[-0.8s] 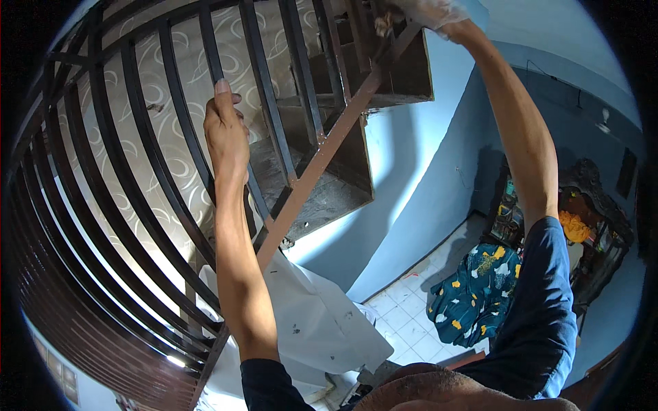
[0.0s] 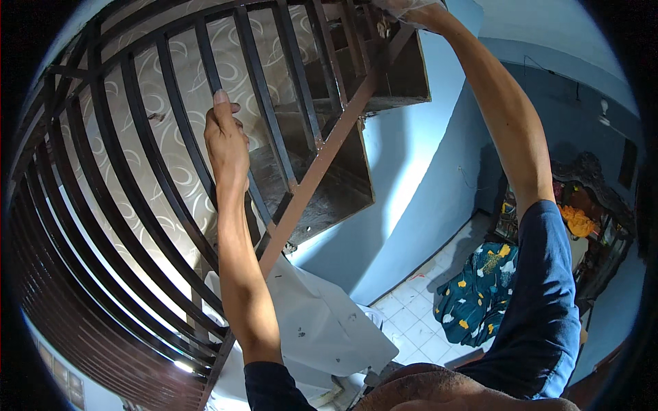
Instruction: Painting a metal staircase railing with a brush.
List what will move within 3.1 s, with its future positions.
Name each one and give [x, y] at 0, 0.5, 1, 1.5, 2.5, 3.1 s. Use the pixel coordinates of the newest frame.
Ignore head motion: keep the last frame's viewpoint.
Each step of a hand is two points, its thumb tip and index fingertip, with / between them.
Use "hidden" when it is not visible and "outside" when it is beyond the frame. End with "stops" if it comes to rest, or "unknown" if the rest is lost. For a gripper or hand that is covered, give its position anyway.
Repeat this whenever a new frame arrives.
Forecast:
small paint brush: [385, 18] [374, 29] outside [372, 18] [413, 14] [417, 16]
right hand: [387, 7]/[377, 1] [387, 22]/[384, 16] outside [387, 12]/[391, 9] [424, 12]/[425, 8] [420, 13]/[417, 13]

